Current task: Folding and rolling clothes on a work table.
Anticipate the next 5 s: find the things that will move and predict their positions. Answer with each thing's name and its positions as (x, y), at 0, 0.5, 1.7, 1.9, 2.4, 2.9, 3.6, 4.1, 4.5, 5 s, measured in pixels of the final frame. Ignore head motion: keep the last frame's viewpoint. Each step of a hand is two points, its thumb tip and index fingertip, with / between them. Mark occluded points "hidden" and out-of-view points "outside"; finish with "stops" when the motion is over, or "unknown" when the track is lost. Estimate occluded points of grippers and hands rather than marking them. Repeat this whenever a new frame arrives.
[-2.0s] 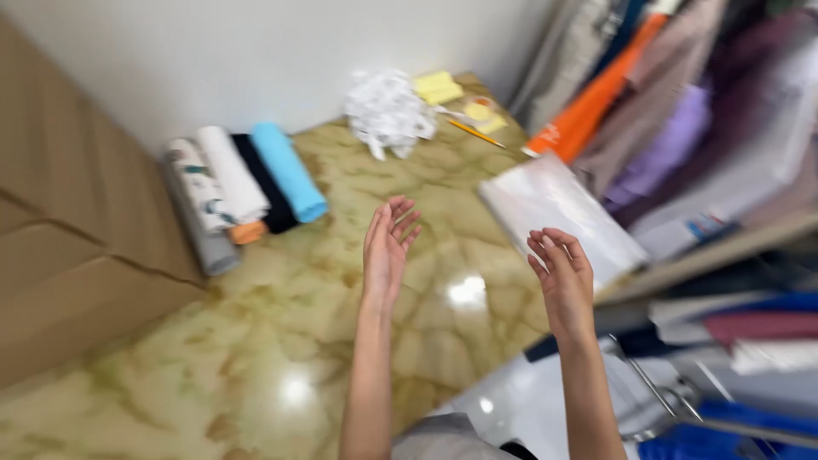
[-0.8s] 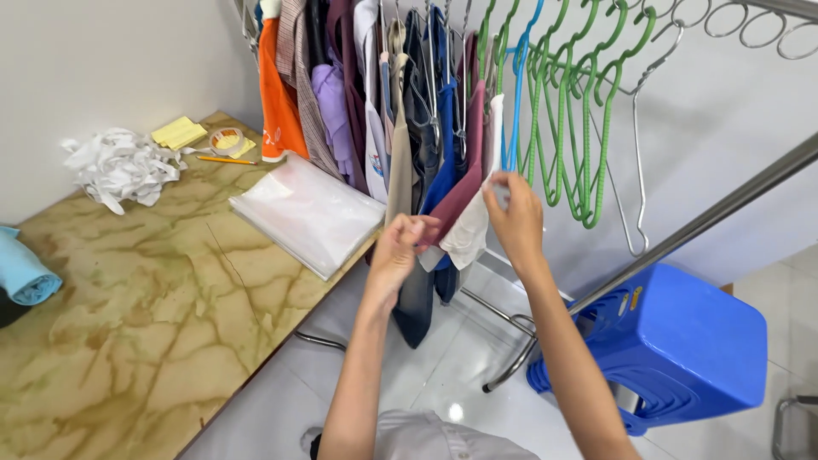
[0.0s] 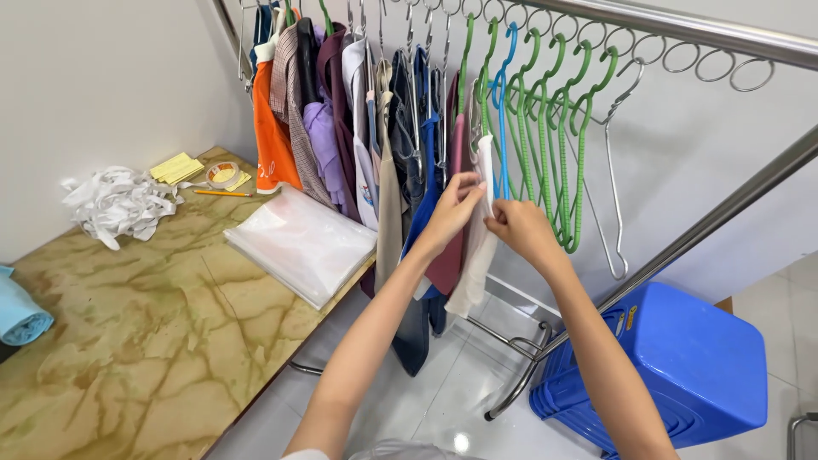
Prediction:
white T-shirt: (479, 236) (492, 240) (453, 338) (428, 355) (394, 349) (421, 332) (423, 353) (422, 318) (416, 315) (414, 321)
left hand: (486, 186)/(480, 177) (517, 183)/(494, 178) (409, 257)/(396, 269) (418, 277)/(400, 276) (394, 282)/(379, 261) (399, 272)/(393, 262) (429, 295)/(417, 290) (343, 300)/(333, 295) (324, 279)/(325, 277) (330, 283)/(328, 291)
right hand: (491, 223)/(503, 226) (511, 240)/(525, 245) (473, 301)/(473, 292) (452, 309)/(459, 297) (417, 318)/(407, 302) (406, 283)/(410, 284) (436, 280)/(442, 279) (476, 251)/(478, 251) (479, 263)/(481, 260) (484, 248)/(486, 255)

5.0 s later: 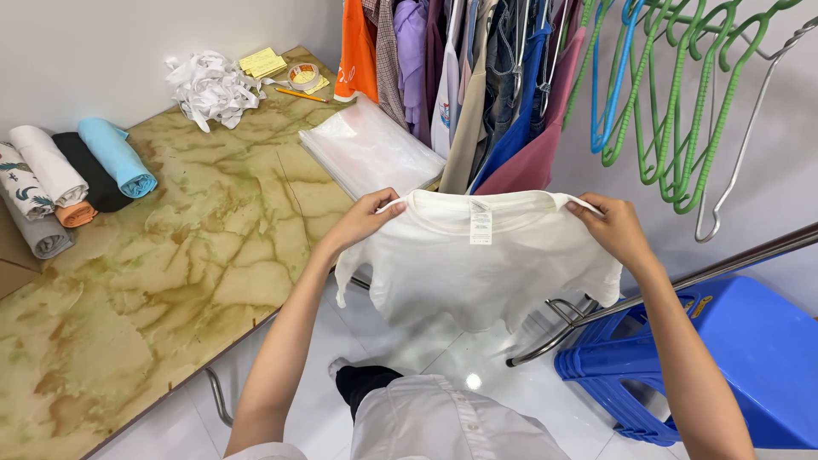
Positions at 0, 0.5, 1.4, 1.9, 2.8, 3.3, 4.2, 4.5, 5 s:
white T-shirt: (476, 262) (477, 261) (483, 246) (468, 260) (451, 259) (444, 254) (467, 276) (401, 264) (312, 274)
left hand: (405, 205)/(401, 212) (405, 205)/(396, 207) (368, 183)/(373, 187) (369, 206)/(357, 202) (367, 191)/(369, 198) (457, 210)/(459, 216) (430, 236)/(424, 228) (370, 227)/(360, 223) (241, 266)/(231, 265)
right hand: (570, 205)/(570, 213) (566, 212)/(564, 213) (569, 202)/(565, 204) (578, 202)/(573, 199) (527, 197)/(528, 208) (464, 220)/(449, 214) (488, 256)/(473, 232) (448, 221)/(456, 224) (325, 208)/(325, 207)

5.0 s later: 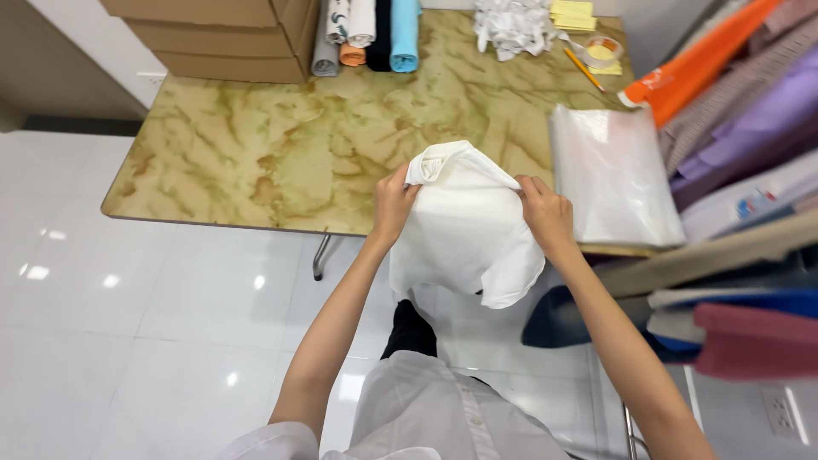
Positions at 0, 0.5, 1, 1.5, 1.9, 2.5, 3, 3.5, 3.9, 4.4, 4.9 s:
white T-shirt: (463, 227) (422, 165) (431, 178) (429, 169) (435, 173) (433, 171) (434, 170) (429, 162) (432, 169) stops
left hand: (423, 179)/(418, 173) (389, 102)/(387, 97) (405, 91)/(391, 101) (413, 121)/(409, 106) (409, 122)/(410, 103) (422, 141)/(421, 128) stops
right hand: (517, 186)/(518, 184) (465, 112)/(466, 109) (458, 109)/(463, 107) (467, 126)/(500, 125) (482, 156)/(504, 158) (512, 152)/(528, 147) (493, 160)/(522, 164) (487, 162)/(495, 173) (481, 176)/(492, 192) (507, 155)/(523, 160) (522, 147)/(535, 148)

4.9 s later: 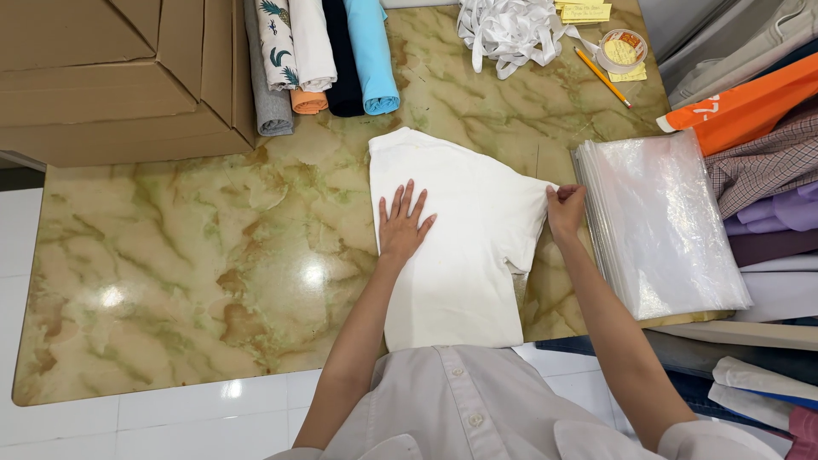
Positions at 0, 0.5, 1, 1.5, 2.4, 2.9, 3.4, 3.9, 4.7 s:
white T-shirt: (452, 238) (446, 235) (441, 233) (443, 236) (444, 268) (444, 270) (447, 268) (443, 265) (443, 262)
left hand: (435, 216)/(426, 192) (434, 212)/(425, 187) (422, 207)/(415, 186) (378, 159)/(361, 154) (394, 214)/(394, 209) (374, 201)/(378, 199) (404, 216)/(406, 194) (396, 211)/(400, 214) (396, 225)/(391, 188)
right hand: (548, 186)/(563, 187) (513, 192)/(527, 187) (445, 216)/(458, 189) (490, 163)/(506, 154) (505, 196)/(489, 197) (499, 190)/(495, 177) (480, 212)/(474, 191) (478, 211)/(481, 203) (474, 215)/(470, 194)

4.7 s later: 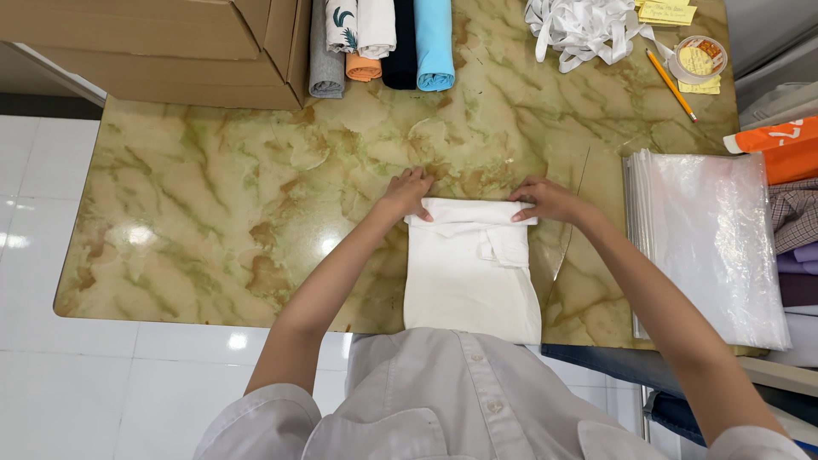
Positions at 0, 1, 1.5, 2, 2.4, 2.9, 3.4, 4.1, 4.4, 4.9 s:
left hand: (430, 222)/(431, 184) (433, 186)/(437, 165) (435, 198)/(436, 191) (454, 197)/(443, 184) (480, 213)/(490, 186) (492, 222)/(497, 192) (469, 216)/(476, 192) (456, 212)/(458, 206) (459, 231)/(467, 204) (456, 221)/(455, 196)
right hand: (512, 224)/(511, 202) (514, 198)/(516, 178) (508, 201)/(515, 187) (506, 208)/(508, 188) (502, 216)/(506, 195) (505, 218)/(501, 189) (503, 229)/(501, 197) (486, 236)/(488, 205) (482, 231)/(482, 209) (483, 234)/(483, 200)

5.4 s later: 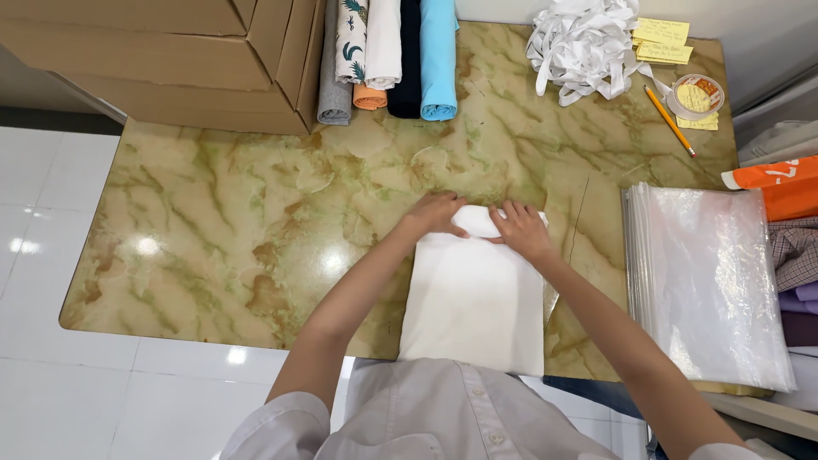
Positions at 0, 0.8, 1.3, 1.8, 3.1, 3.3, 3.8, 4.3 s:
left hand: (465, 237)/(463, 208) (463, 250)/(462, 222) (468, 242)/(467, 214) (457, 229)/(461, 211) (470, 248)/(466, 218) (464, 238)/(462, 217) (469, 236)/(469, 207) (465, 223)/(452, 185)
right hand: (482, 241)/(492, 206) (482, 246)/(485, 224) (488, 245)/(492, 219) (511, 251)/(517, 219) (479, 244)/(475, 219) (484, 249)/(489, 220) (492, 238)/(501, 209) (507, 236)/(506, 203)

